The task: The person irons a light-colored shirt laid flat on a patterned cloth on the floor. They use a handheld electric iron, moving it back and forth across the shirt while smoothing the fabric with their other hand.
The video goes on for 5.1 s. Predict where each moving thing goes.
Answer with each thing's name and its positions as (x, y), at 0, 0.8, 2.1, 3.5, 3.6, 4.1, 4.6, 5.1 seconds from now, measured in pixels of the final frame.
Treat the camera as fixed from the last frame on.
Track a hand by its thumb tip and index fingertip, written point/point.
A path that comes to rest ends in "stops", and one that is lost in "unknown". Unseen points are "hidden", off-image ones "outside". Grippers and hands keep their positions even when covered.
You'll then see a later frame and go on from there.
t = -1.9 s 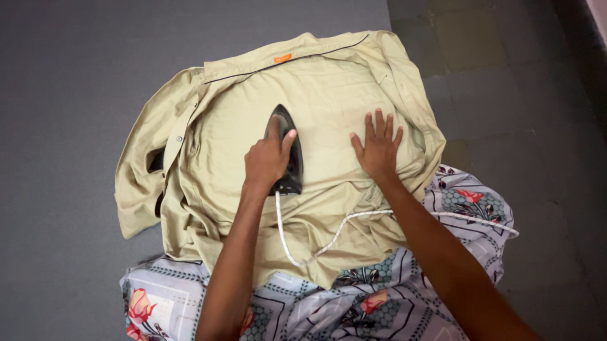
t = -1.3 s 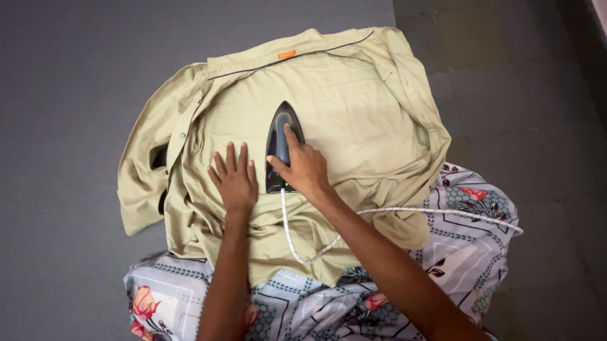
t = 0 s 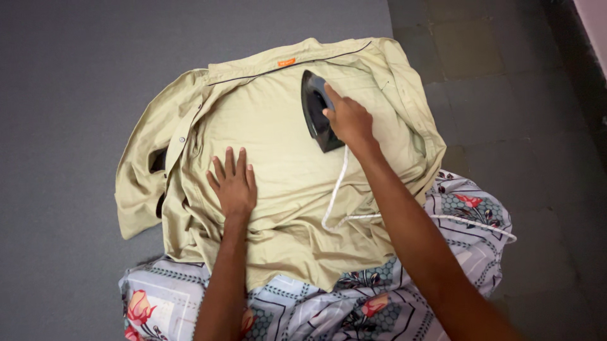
black electric iron with white cord: (322, 112) (342, 108) (371, 121) (369, 130) (366, 139) (357, 123) (349, 140) (343, 121)
right hand: (326, 113)/(328, 84) (345, 109)/(350, 80) (376, 123)/(384, 96) (373, 135)/(381, 108) (370, 145)/(378, 115) (359, 125)/(368, 97) (352, 145)/(361, 116) (346, 125)/(352, 96)

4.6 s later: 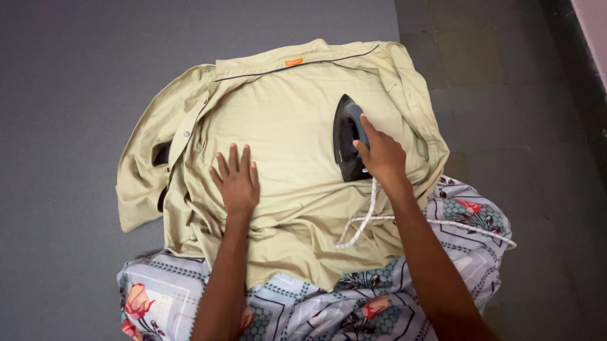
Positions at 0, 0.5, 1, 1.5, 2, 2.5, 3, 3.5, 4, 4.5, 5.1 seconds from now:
black electric iron with white cord: (352, 138) (346, 120) (341, 140) (336, 130) (348, 135) (360, 139) (375, 108) (375, 134) (353, 105) (346, 135) (316, 134)
right hand: (354, 144)/(364, 115) (349, 124)/(356, 95) (345, 144)/(351, 116) (340, 135)/(344, 106) (355, 138)/(360, 110) (366, 144)/(373, 116) (381, 104)/(391, 79) (383, 136)/(389, 108) (361, 101)/(362, 76) (356, 139)/(355, 111) (321, 137)/(321, 108)

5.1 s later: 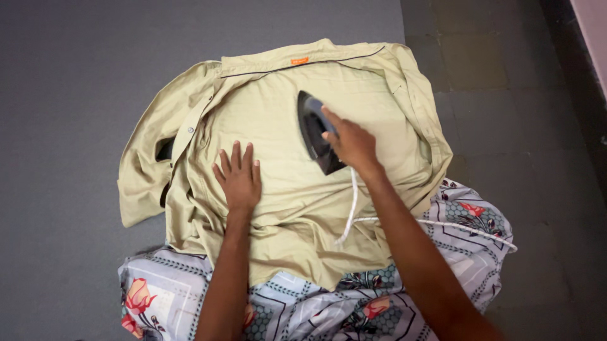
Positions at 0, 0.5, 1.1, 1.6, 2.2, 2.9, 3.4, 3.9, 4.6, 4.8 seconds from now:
black electric iron with white cord: (320, 133) (298, 130) (275, 153) (256, 163) (242, 130) (251, 117) (262, 134) (267, 119) (281, 112) (284, 119)
left hand: (258, 163)/(249, 145) (248, 163)/(239, 146) (278, 142)/(260, 125) (252, 156)/(234, 133) (240, 120)/(227, 99) (246, 101)/(235, 80) (259, 122)/(244, 101) (265, 107)/(251, 87) (279, 99)/(269, 79) (283, 107)/(272, 86)
right hand: (325, 136)/(325, 107) (298, 133)/(301, 103) (292, 148)/(287, 130) (373, 133)/(389, 116) stops

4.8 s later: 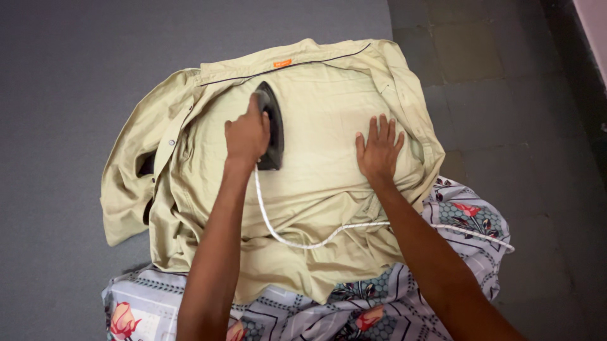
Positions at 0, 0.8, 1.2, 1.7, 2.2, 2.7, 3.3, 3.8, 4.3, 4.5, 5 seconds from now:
black electric iron with white cord: (267, 127) (275, 131) (250, 145) (236, 133) (247, 153) (243, 134) (271, 167) (277, 163) (328, 151) (326, 140) (332, 133)
left hand: (265, 114)/(254, 94) (275, 120)/(261, 98) (244, 136)/(227, 114) (229, 121)/(212, 102) (242, 144)/(221, 124) (240, 121)/(219, 103) (244, 154)/(241, 145) (236, 171)/(222, 152) stops
right hand: (359, 136)/(374, 118) (358, 135)/(374, 118) (359, 134)/(374, 117) (358, 135)/(374, 116) (359, 134)/(374, 118) (359, 135)/(374, 117) (337, 140)/(351, 127) (272, 173)/(277, 139) (336, 163)/(337, 127) (335, 147)/(335, 113) (337, 140)/(341, 106)

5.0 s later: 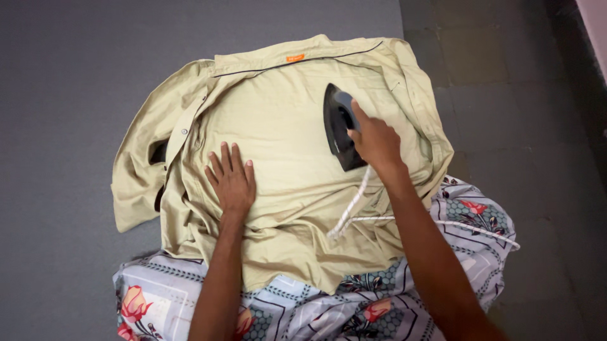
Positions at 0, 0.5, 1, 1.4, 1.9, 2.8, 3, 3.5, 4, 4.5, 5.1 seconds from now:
black electric iron with white cord: (344, 127) (345, 108) (330, 141) (314, 107) (348, 130) (370, 110) (374, 107) (380, 116) (361, 132) (342, 112) (313, 114)
right hand: (350, 134)/(354, 100) (349, 111)/(355, 78) (337, 150)/(337, 116) (319, 110)/(320, 78) (352, 136)/(361, 104) (373, 110)/(387, 83) (377, 104)/(391, 76) (384, 116)/(399, 88) (367, 138)/(374, 107) (349, 112)/(351, 82) (321, 115)/(319, 85)

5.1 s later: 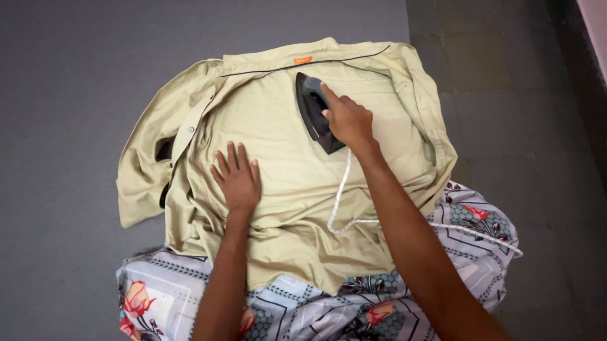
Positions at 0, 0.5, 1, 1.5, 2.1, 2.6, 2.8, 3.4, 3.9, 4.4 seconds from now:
black electric iron with white cord: (319, 113) (313, 147) (301, 121) (300, 132) (310, 139) (317, 125) (333, 137) (347, 125) (352, 125) (344, 147)
right hand: (326, 114)/(325, 84) (322, 154)/(319, 123) (306, 124)/(303, 94) (305, 134)/(303, 105) (315, 145)/(315, 115) (322, 129)/(323, 98) (338, 141)/(343, 111) (352, 128)/(358, 99) (357, 127)/(364, 98) (351, 154)/(355, 122)

